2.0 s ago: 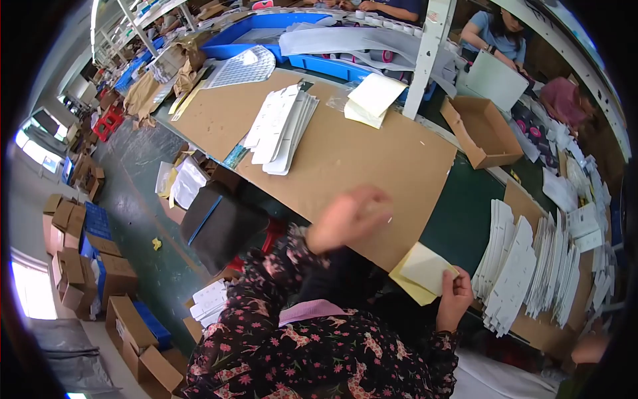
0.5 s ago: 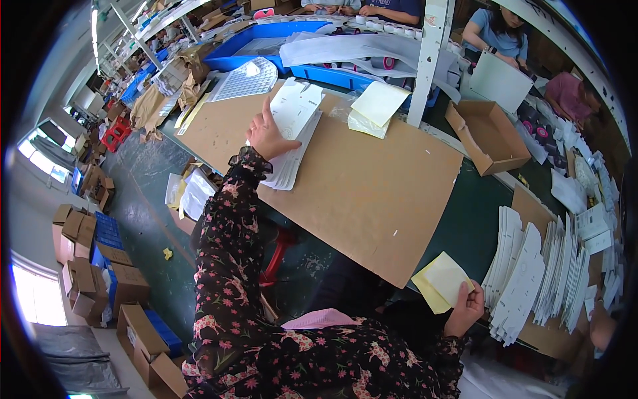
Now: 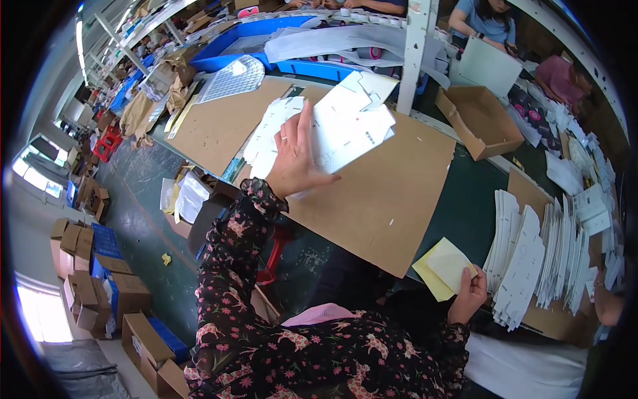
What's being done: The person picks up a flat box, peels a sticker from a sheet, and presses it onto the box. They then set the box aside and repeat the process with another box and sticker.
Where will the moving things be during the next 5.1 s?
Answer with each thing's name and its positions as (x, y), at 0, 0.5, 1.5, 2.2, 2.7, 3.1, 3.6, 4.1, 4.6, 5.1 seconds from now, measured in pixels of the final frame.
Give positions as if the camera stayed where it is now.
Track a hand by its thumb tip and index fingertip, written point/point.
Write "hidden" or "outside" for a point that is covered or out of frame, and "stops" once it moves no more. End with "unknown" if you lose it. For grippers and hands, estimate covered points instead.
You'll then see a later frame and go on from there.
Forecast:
yellow sticker sheet: (444, 267) (449, 269) (447, 270) (447, 270) (444, 271) (446, 270) (449, 291) (463, 307) (423, 277) (454, 280)
flat white box: (349, 125) (394, 207) (394, 213) (391, 211) (395, 217) (400, 221) (379, 232) (402, 246) (406, 234) (418, 247)
left hand: (335, 171)/(308, 102) (367, 212)/(382, 205) (369, 216)/(379, 207) (367, 217)/(378, 207) (367, 224)/(377, 222) (373, 225)/(382, 224) (381, 226)/(390, 217) (429, 237)/(439, 232) (389, 242)/(388, 212) (401, 253)/(401, 226)
right hand: (467, 270)/(469, 265) (468, 271)/(471, 264) (471, 270)/(474, 263) (470, 271)/(473, 264) (469, 271)/(472, 265) (470, 271)/(473, 264) (475, 296)/(478, 288) (490, 314)/(492, 306) (454, 273)/(450, 264) (476, 280)/(470, 265)

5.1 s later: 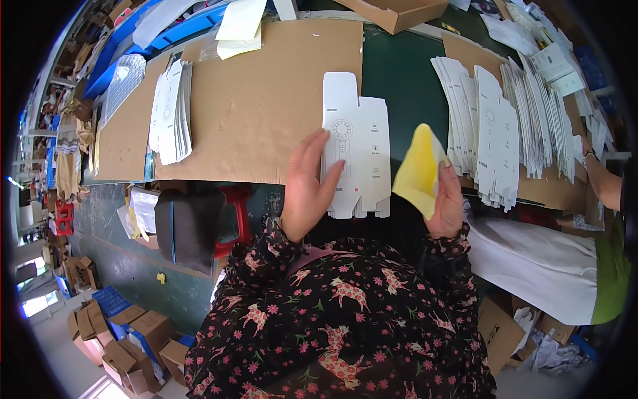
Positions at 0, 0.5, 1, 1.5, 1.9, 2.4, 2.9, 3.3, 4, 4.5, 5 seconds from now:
yellow sticker sheet: (419, 172) (416, 154) (424, 155) (432, 157) (432, 159) (433, 160) (428, 159) (397, 157) (395, 162) (374, 181) (363, 189)
flat white box: (356, 150) (357, 142) (259, 133) (257, 135) (257, 138) (263, 137) (347, 137) (354, 146) (391, 140) stops
left hand: (339, 164)/(326, 134) (372, 184)/(341, 132) (200, 169)/(242, 130) (201, 173)/(234, 137) (206, 168)/(246, 134) (203, 183)/(237, 144) (366, 190)/(341, 136) (343, 170)/(323, 129) (356, 165)/(361, 139) (367, 168)/(362, 151) (366, 171)/(369, 162)
right hand: (445, 164)/(431, 149) (430, 150)/(414, 130) (430, 158)/(419, 138) (432, 161)/(424, 149) (433, 163)/(425, 151) (435, 163)/(426, 150) (444, 163)/(432, 143) (425, 152)/(413, 137) (430, 156)/(429, 148) (405, 170)/(408, 157) (396, 174)/(398, 166)

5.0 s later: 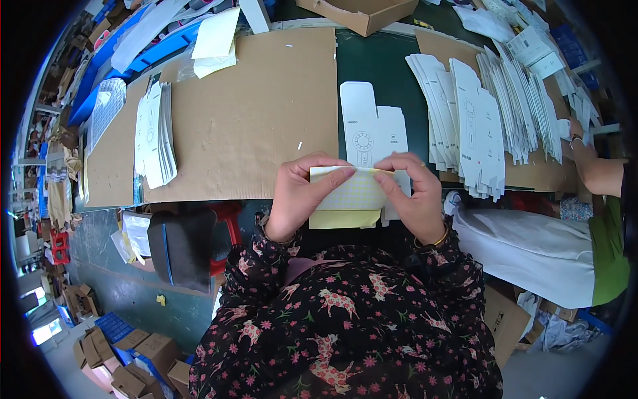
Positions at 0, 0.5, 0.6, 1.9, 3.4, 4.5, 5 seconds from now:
yellow sticker sheet: (348, 196) (348, 194) (350, 197) (361, 207) (351, 216) (363, 204) (363, 209)
flat white box: (373, 142) (373, 142) (373, 142) (373, 142) (380, 151) (482, 128) (482, 128)
left hand: (350, 177)/(351, 167) (350, 176)/(351, 170) (352, 177)/(351, 169) (362, 181)/(360, 179) (343, 195)/(345, 191) (356, 180)/(354, 177) (357, 190)/(359, 183)
right hand: (379, 177)/(381, 168) (378, 173)/(379, 170) (377, 173)/(379, 170) (360, 112)/(363, 112) (406, 186)/(423, 167) (474, 173)/(483, 159) (386, 192)/(389, 185)

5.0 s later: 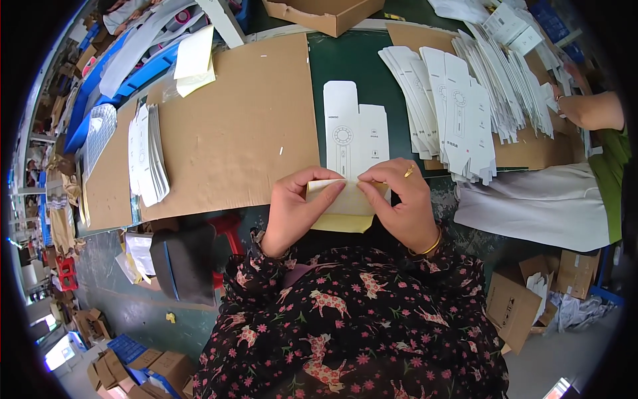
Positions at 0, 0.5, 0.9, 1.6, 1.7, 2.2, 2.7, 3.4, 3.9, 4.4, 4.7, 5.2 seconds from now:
yellow sticker sheet: (346, 205) (342, 198) (347, 205) (345, 208) (348, 207) (342, 211) (349, 212) (336, 204) (350, 201) (340, 201) (338, 194) (345, 207)
flat white box: (356, 140) (356, 140) (356, 140) (356, 140) (356, 140) (358, 146) (358, 135) (447, 112) (461, 114) stops
left hand: (339, 187)/(340, 180) (338, 181)/(336, 177) (339, 178)/(338, 174) (340, 182)/(340, 178) (342, 179)/(343, 176) (334, 185)/(330, 178) (342, 187)/(338, 182) (319, 186)/(318, 183) (341, 183)/(342, 175) (337, 184)/(336, 178) (332, 176)/(333, 171) (338, 181)/(342, 167)
right hand: (367, 185)/(369, 178) (365, 171)/(367, 164) (342, 108)/(344, 105) (337, 111)/(341, 110) (341, 110)/(345, 105) (394, 157)/(404, 146) (392, 175)/(397, 159) (481, 159)/(487, 141) (375, 178)/(376, 169) (359, 179)/(359, 176) (354, 166)/(356, 160) (339, 105)/(342, 103)

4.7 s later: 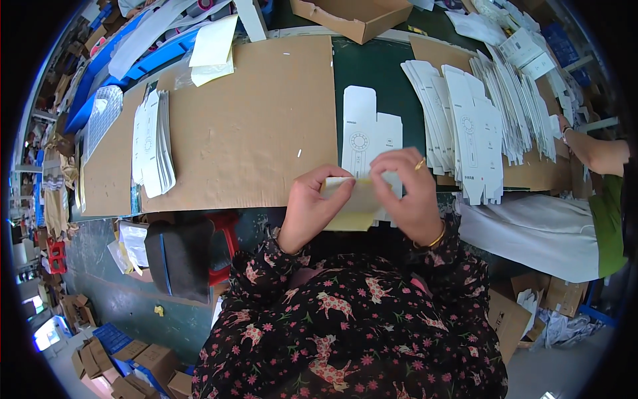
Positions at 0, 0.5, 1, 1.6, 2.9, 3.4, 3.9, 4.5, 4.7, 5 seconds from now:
yellow sticker sheet: (353, 203) (357, 217) (355, 219) (355, 217) (350, 213) (369, 213) (358, 211) (359, 212) (360, 214) (358, 218)
flat white box: (371, 138) (371, 138) (371, 138) (371, 138) (474, 135) stops
left hand: (348, 185)/(349, 181) (352, 191)/(358, 177) (351, 193)/(351, 187) (351, 192)/(353, 182) (334, 195)/(335, 192) (361, 196)/(361, 190) (349, 193)/(350, 187) (350, 184)/(351, 176) (350, 186)/(352, 181) (349, 192)/(350, 186)
right hand: (374, 179)/(377, 173) (357, 114)/(359, 112) (350, 116)/(354, 116) (395, 145)/(400, 135) (496, 184)/(502, 170) (389, 194)/(391, 183) (372, 191)/(375, 188) (366, 127)/(368, 120) (355, 114)/(357, 111) (352, 118)/(355, 117)

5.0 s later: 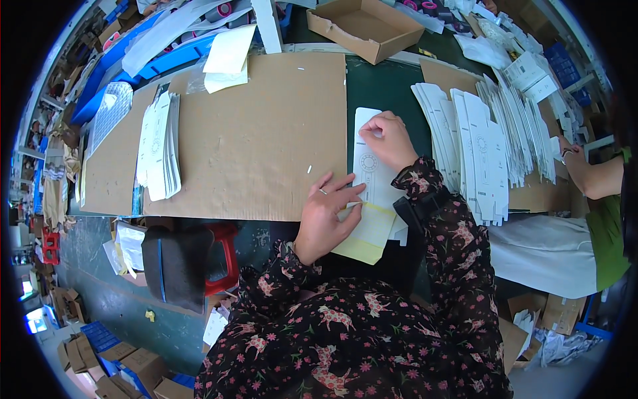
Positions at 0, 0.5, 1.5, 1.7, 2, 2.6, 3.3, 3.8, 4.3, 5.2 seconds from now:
yellow sticker sheet: (365, 232) (364, 230) (366, 237) (367, 228) (349, 223) (349, 225) (374, 226) (383, 179) (393, 175) (393, 173)
flat white box: (377, 181) (377, 181) (385, 166) (412, 150) (474, 140) (483, 149) stops
left hand: (357, 206)/(359, 201) (356, 205)/(360, 196) (357, 210)/(357, 200) (356, 208)/(358, 200) (339, 207)/(344, 202) (339, 209)/(345, 205) (360, 209)/(364, 201) (188, 136)/(165, 126) (165, 129)/(151, 144) (169, 122)/(146, 131)
right hand: (363, 133)/(365, 132) (359, 133)/(361, 132) (405, 213)/(403, 219) (438, 214)/(432, 212) (503, 204)/(506, 188) (455, 195)/(477, 171) (402, 219)/(411, 198) (408, 177)/(406, 174) (421, 175)/(416, 173) (421, 172)/(416, 171)

